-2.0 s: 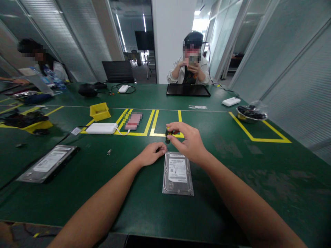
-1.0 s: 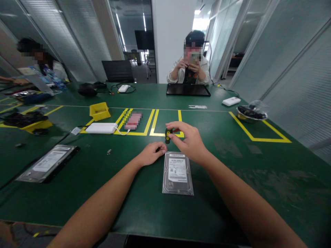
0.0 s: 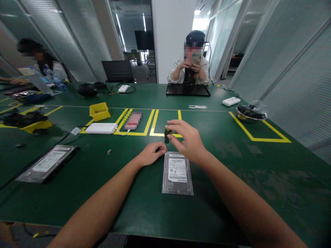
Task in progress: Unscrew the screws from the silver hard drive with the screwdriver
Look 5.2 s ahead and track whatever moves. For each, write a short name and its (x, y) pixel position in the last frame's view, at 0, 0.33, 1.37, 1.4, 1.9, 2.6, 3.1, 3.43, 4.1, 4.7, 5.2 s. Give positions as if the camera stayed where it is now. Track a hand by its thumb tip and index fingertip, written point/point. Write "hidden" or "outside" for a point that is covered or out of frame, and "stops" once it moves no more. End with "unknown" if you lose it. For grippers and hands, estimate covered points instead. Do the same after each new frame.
black and yellow screwdriver: (167, 138) (168, 138) (169, 137) (169, 137) (169, 137) (168, 137) (179, 130) (187, 138) (202, 139) (200, 150) (199, 149)
silver hard drive: (177, 173) (177, 173) (177, 173) (177, 173) (177, 173) (177, 173) (177, 173) (177, 172) (176, 171) (173, 166) (173, 166)
left hand: (165, 151)/(165, 153) (165, 151)/(165, 153) (165, 150)/(164, 151) (165, 150)/(164, 152) (165, 151)/(165, 153) (165, 151)/(166, 152) (166, 150)/(167, 148) (174, 165)/(170, 150) (176, 168)/(172, 153) (172, 163)/(169, 149) (173, 163)/(170, 149)
right hand: (171, 135)/(165, 130) (168, 137)/(167, 132) (169, 137)/(168, 130) (168, 137)/(168, 130) (167, 137)/(168, 131) (167, 138)/(167, 132) (178, 130)/(178, 120) (184, 140)/(181, 135) (196, 142)/(201, 136) (200, 151)/(201, 151) (199, 157)/(198, 152)

